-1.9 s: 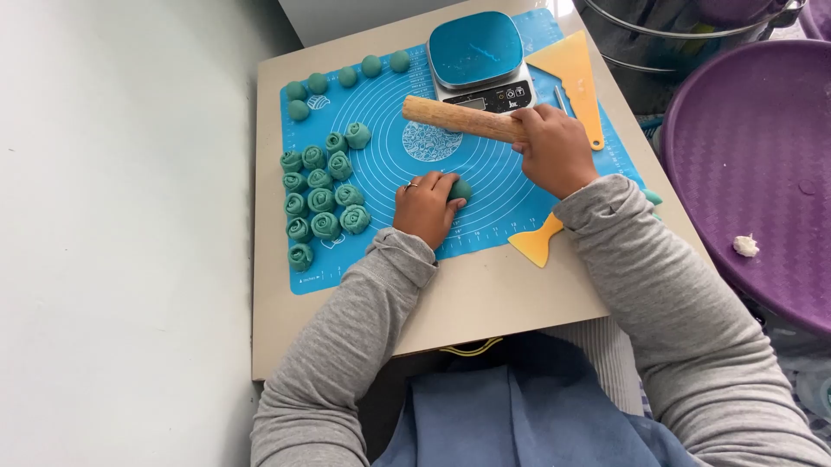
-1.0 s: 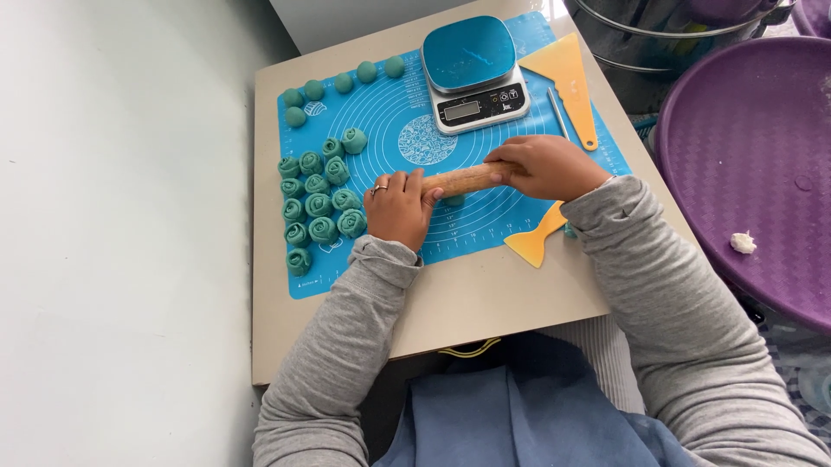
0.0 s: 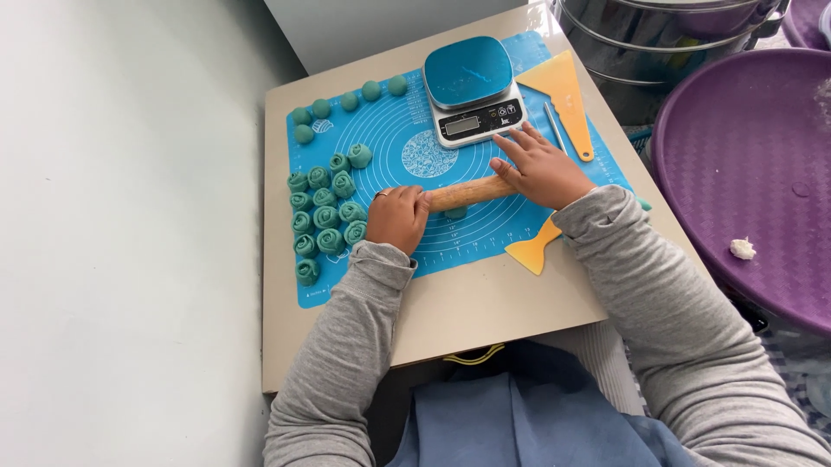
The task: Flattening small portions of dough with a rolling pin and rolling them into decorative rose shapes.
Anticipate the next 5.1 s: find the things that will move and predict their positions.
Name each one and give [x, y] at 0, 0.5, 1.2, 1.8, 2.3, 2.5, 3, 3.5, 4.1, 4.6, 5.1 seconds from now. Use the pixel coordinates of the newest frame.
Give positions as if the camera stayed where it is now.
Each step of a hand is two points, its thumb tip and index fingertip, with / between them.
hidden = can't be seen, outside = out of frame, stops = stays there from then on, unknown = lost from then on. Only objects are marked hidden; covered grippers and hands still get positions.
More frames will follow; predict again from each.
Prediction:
left hand: [432, 194]/[421, 191] [430, 195]/[431, 184] [434, 199]/[434, 183] [434, 200]/[432, 181] [430, 202]/[429, 181] [430, 202]/[428, 182] [426, 202]/[420, 185] [428, 205]/[424, 195] [422, 198]/[417, 189] [425, 208]/[418, 201] [427, 210]/[420, 199]
right hand: [489, 161]/[493, 139] [491, 158]/[490, 139] [493, 160]/[492, 147] [544, 130]/[539, 120] [509, 162]/[505, 159] [509, 160]/[506, 159] [509, 162]/[509, 164] [514, 170]/[515, 154] [506, 167]/[504, 165] [501, 177]/[495, 157] [507, 173]/[501, 167]

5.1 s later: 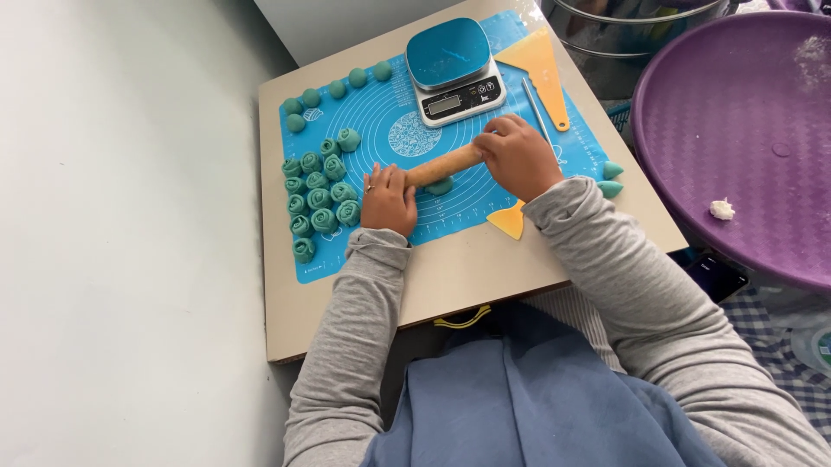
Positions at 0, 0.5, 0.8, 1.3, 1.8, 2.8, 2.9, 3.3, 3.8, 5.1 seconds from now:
left hand: [410, 188]/[403, 178] [417, 189]/[408, 185] [415, 182]/[402, 164] [414, 184]/[405, 188] [417, 183]/[403, 171] [407, 186]/[403, 206] [408, 185]/[404, 187] [408, 183]/[404, 198] [411, 183]/[396, 172] [419, 188]/[407, 176]
right hand: [481, 147]/[476, 142] [487, 150]/[502, 168] [478, 151]/[478, 141] [482, 146]/[500, 168] [476, 154]/[480, 144] [484, 155]/[499, 173] [484, 155]/[494, 163] [485, 156]/[501, 171] [468, 156]/[468, 140] [469, 162]/[470, 145]

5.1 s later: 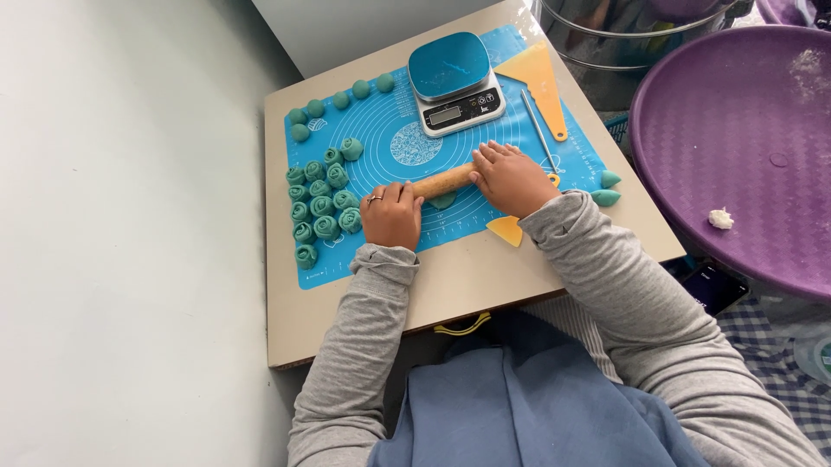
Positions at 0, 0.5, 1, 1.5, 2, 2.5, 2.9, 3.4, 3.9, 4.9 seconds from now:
left hand: [421, 197]/[409, 185] [417, 199]/[412, 199] [428, 197]/[407, 183] [420, 200]/[413, 197] [427, 196]/[405, 174] [421, 192]/[409, 176] [423, 196]/[417, 191] [420, 199]/[412, 179] [413, 206]/[415, 196] [403, 197]/[407, 184]
right hand: [470, 172]/[471, 156] [473, 171]/[480, 171] [467, 171]/[470, 157] [480, 173]/[487, 177] [462, 174]/[467, 149] [467, 164]/[468, 157] [470, 170]/[472, 172] [469, 176]/[468, 144] [480, 173]/[484, 175] [481, 168]/[477, 162]

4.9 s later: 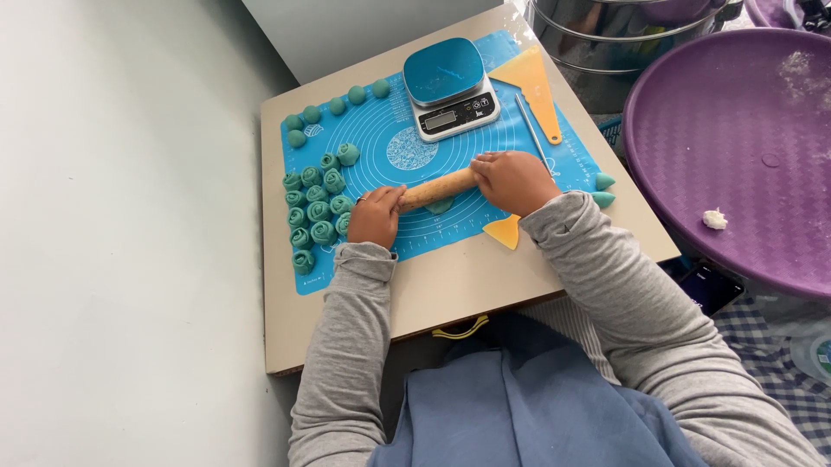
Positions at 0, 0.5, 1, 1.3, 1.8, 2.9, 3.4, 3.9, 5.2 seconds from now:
left hand: [400, 201]/[404, 188] [398, 207]/[404, 195] [402, 218]/[405, 202] [396, 206]/[402, 191] [396, 205]/[400, 190] [392, 210]/[399, 203] [391, 203]/[392, 182] [398, 223]/[395, 214] [397, 206]/[402, 193]
right hand: [477, 171]/[473, 166] [476, 179]/[475, 173] [481, 187]/[475, 176] [482, 177]/[472, 172] [485, 178]/[474, 174] [482, 180]/[474, 174] [486, 162]/[475, 164] [487, 195]/[476, 179] [476, 195]/[478, 172]

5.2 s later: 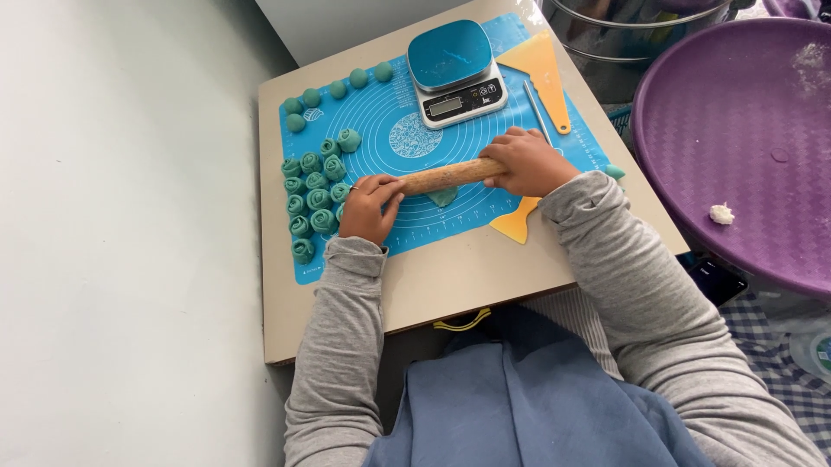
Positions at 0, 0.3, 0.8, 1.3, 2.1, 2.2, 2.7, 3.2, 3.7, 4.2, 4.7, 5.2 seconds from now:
left hand: [399, 195]/[403, 182] [394, 191]/[399, 176] [391, 181]/[395, 166] [384, 184]/[390, 166] [387, 186]/[394, 171] [389, 195]/[397, 180] stops
right hand: [480, 186]/[482, 161] [487, 166]/[484, 149] [487, 147]/[479, 139] [480, 165]/[475, 136] [481, 152]/[477, 138] [487, 145]/[487, 149] [490, 151]/[490, 158] stops

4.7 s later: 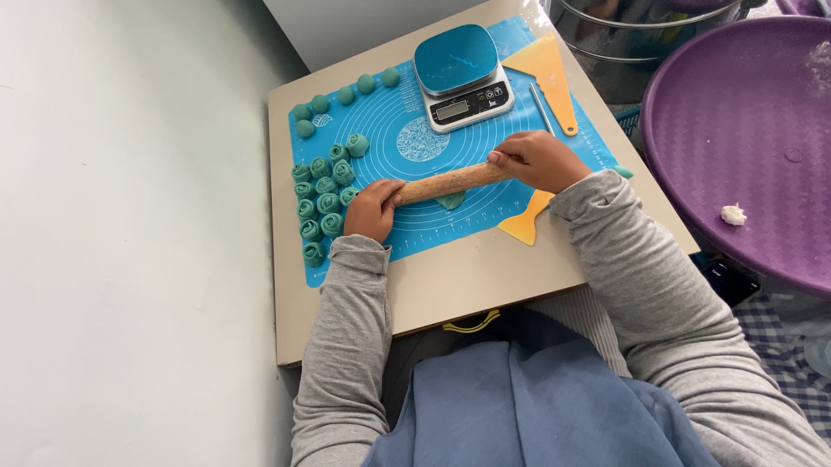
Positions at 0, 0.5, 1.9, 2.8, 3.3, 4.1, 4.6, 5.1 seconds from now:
left hand: [397, 196]/[405, 182] [398, 194]/[405, 181] [400, 196]/[405, 181] [410, 215]/[410, 201] [410, 212]/[411, 197] [408, 204]/[410, 189] [407, 214]/[409, 196] [410, 211]/[410, 196]
right hand: [490, 154]/[491, 159] [490, 152]/[493, 158] [493, 159]/[493, 157] [499, 182]/[491, 166] [502, 175]/[496, 159] [498, 171]/[495, 160] [501, 179]/[496, 166] [497, 180]/[490, 161]

